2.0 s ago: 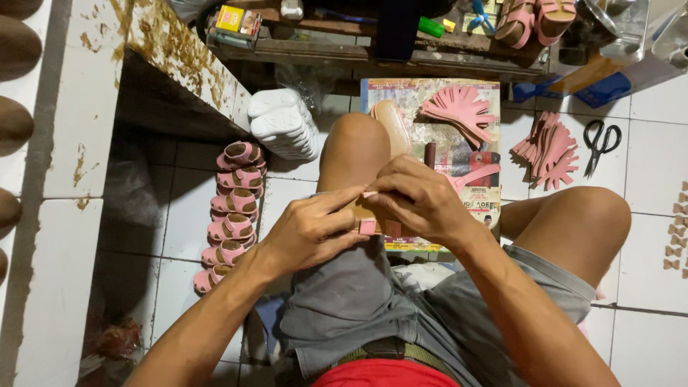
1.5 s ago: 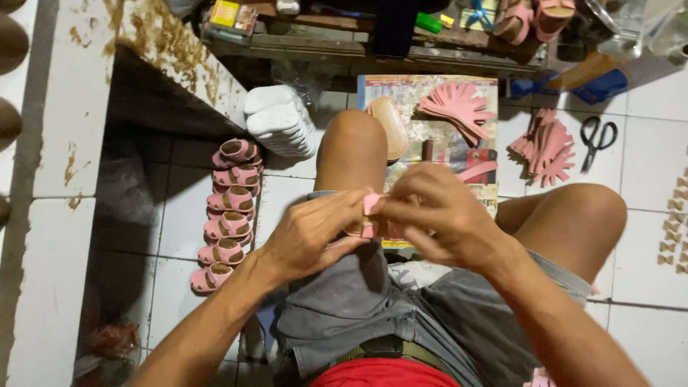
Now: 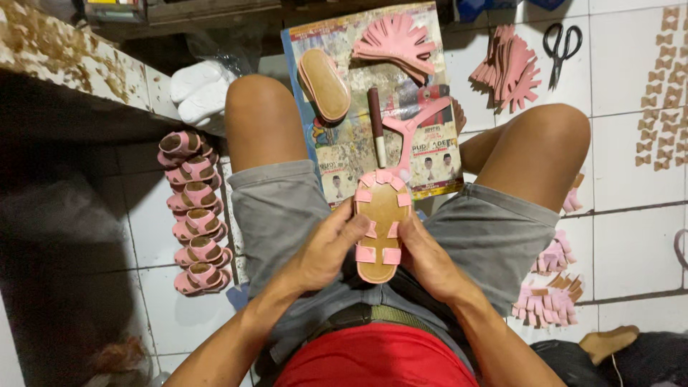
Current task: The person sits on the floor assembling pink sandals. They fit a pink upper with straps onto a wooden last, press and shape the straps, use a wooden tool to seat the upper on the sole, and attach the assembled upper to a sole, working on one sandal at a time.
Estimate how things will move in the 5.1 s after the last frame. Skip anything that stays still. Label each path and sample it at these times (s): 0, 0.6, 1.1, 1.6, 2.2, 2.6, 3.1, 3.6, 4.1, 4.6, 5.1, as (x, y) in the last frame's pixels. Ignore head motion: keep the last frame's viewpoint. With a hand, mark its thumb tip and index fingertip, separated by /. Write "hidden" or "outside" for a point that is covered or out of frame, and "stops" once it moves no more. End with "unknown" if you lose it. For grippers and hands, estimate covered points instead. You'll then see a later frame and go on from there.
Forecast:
pink strapped sandal on a last: (381, 226) (367, 259) (366, 277) (306, 257) (273, 147) (286, 142) (294, 142) (300, 148) (297, 153) (290, 154) (289, 166)
dark red rod tool with pale end: (376, 124) (376, 124) (376, 124) (371, 120) (357, 136) (343, 165) (317, 176) (311, 174) (335, 141) (312, 145) (357, 134)
left hand: (363, 218)/(376, 191) (347, 238)/(361, 227) (365, 259)/(363, 257) (262, 229)/(324, 202) (262, 106)/(279, 92) (276, 101)/(291, 87) (286, 104)/(298, 89) (293, 108)/(307, 95) (289, 109)/(306, 99) (266, 111)/(301, 127) (308, 179)/(299, 120)
right hand: (402, 220)/(381, 191) (382, 222)/(359, 211) (376, 257)/(364, 241) (361, 140)/(375, 115) (370, 157)/(369, 120) (362, 173)/(349, 151) (350, 182)/(336, 160) (344, 186)/(333, 162) (361, 153)/(351, 129) (335, 158)/(327, 134) (375, 151)/(368, 126)

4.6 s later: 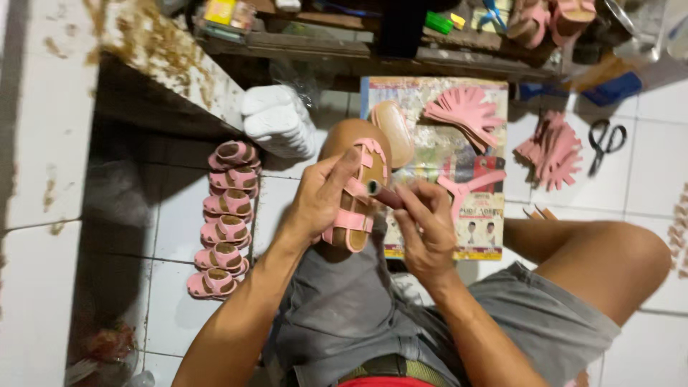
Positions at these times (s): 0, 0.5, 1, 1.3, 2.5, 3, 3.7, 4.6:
pink strapped sandal on a last: (357, 196) (357, 208) (363, 212) (363, 211) (372, 194) (386, 192) (381, 219) (387, 224)
dark red rod tool with pale end: (391, 198) (429, 191) (422, 199) (419, 198) (426, 203) (407, 221) (427, 218) (410, 216)
left hand: (349, 154)/(370, 172) (373, 224)/(375, 167) (378, 227)/(387, 182) (380, 223)/(390, 183) (387, 227)/(397, 162) (392, 226)/(405, 158) (385, 243)/(401, 184) (395, 243)/(410, 182)
right hand: (396, 208)/(397, 186) (433, 210)/(432, 185) (421, 211)/(420, 186) (419, 210)/(417, 184) (427, 211)/(425, 184) (420, 225)/(425, 201) (421, 226)/(423, 201) (423, 234)/(427, 211)

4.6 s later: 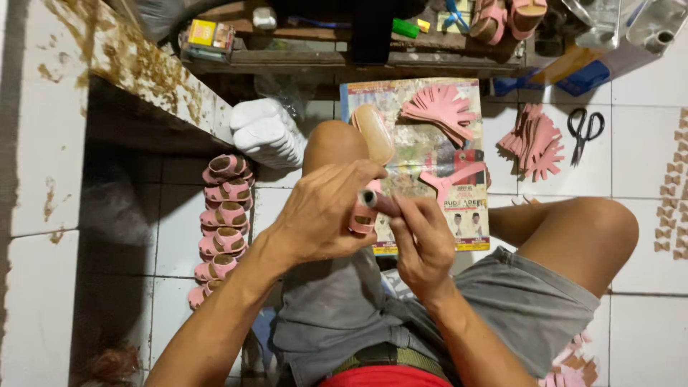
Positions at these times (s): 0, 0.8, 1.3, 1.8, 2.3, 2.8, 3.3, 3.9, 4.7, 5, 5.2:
pink strapped sandal on a last: (363, 213) (360, 205) (370, 207) (366, 210) (349, 191) (334, 179) (334, 180) (341, 182) (339, 187) (339, 191) (342, 192)
dark red rod tool with pale end: (387, 205) (416, 192) (409, 242) (408, 232) (443, 224) (362, 211) (387, 204) (372, 211) (393, 194) (384, 201) (379, 176)
left hand: (373, 231)/(379, 171) (351, 173)/(368, 171) (360, 173)/(368, 171) (357, 175)/(370, 171) (329, 171)/(340, 146) (326, 151)/(315, 139) (330, 154)/(317, 134) (328, 156)/(319, 137) (337, 162)/(327, 141) stops
right hand: (402, 223)/(402, 200) (420, 214)/(421, 191) (417, 244)/(416, 224) (414, 242)/(412, 221) (441, 233)/(437, 213) (381, 217)/(372, 196) (391, 216)/(384, 194) (386, 223)/(381, 201) (398, 207)/(392, 183) (395, 208)/(391, 185) (387, 196)/(386, 172)

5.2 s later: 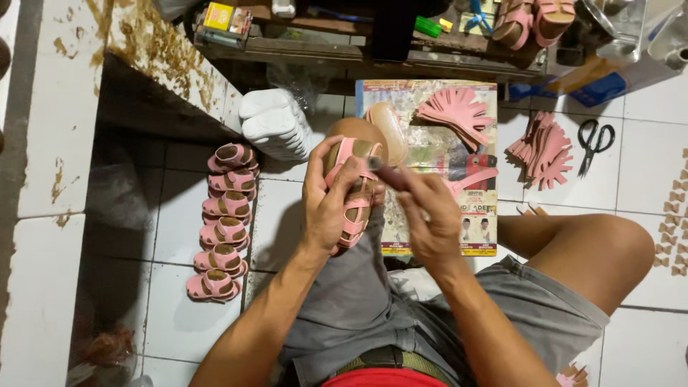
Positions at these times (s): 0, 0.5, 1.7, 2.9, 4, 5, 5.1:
pink strapped sandal on a last: (356, 191) (354, 195) (378, 248) (326, 208) (218, 186) (223, 183) (223, 183)
dark red rod tool with pale end: (393, 177) (374, 173) (444, 205) (473, 172) hidden hidden hidden
left hand: (353, 164)/(344, 140) (355, 168)/(344, 142) (391, 205)/(395, 174) (312, 232)/(311, 181) (198, 164)/(195, 186) outside outside
right hand: (400, 198)/(401, 173) (394, 192)/(394, 168) (438, 225)/(425, 227) (438, 187)/(442, 170) (407, 188)/(414, 162) (401, 167)/(400, 147) (393, 180)/(390, 161)

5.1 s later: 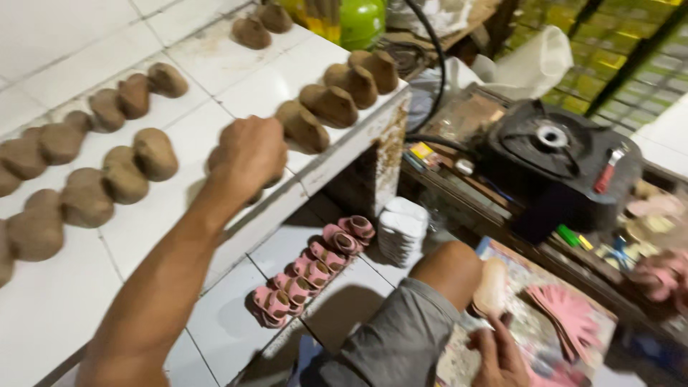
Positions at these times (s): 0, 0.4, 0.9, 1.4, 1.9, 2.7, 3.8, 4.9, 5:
brown wooden shoe last: (261, 163) (436, 384) outside outside outside (538, 356) (541, 380) outside outside
tan insole with pink edge: (491, 287) (491, 287) (491, 287) (491, 287) (489, 297) (543, 315) hidden (566, 381) (561, 373)
left hand: (280, 146)/(271, 149) (429, 326)/(423, 305) (501, 296)/(507, 295) (493, 294)/(508, 300) (495, 298)/(506, 300) outside/(513, 331) outside/(531, 340) outside/(547, 364) outside/(544, 358)
right hand: (486, 321)/(491, 305) (460, 370)/(439, 343) outside outside outside outside/(568, 376) outside outside outside

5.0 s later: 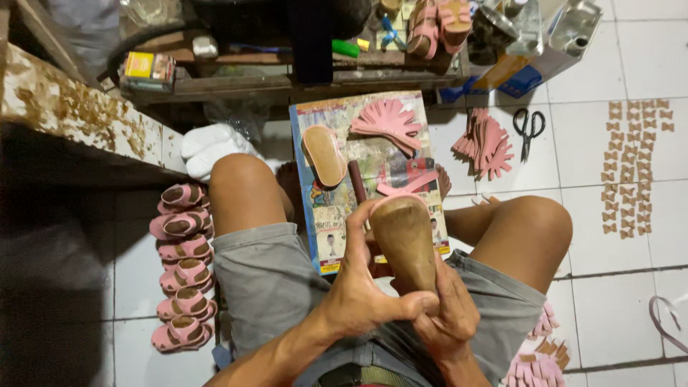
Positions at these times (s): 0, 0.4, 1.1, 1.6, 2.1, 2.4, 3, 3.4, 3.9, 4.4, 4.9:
brown wooden shoe last: (406, 245) (369, 217) (393, 186) (396, 142) (410, 186) (402, 290) (390, 360) outside outside outside outside
tan insole with pink edge: (399, 201) (357, 180) (383, 164) hidden hidden hidden hidden hidden hidden hidden hidden
pink fan-shaped sandal upper: (386, 120) (386, 120) (379, 116) (438, 67) (472, 184) (409, 255) (388, 321) (382, 378) (380, 368) (376, 373) (374, 376)
left hand: (425, 303)/(380, 203) (386, 244)/(344, 178) (414, 209)/(387, 161) (424, 151)/(401, 103) (425, 229)/(402, 146) (409, 334)/(422, 249) outside/(390, 295) outside/(402, 338) outside/(371, 356) outside/(364, 358) outside/(367, 354)
right hand: (415, 292)/(437, 257) (386, 273)/(400, 228) (378, 118)/(374, 107) (441, 56)/(435, 62) (478, 206)/(474, 191) (418, 273)/(454, 223) (399, 343)/(390, 305) outside/(380, 362) outside/(368, 347) outside/(367, 355) outside/(369, 363)

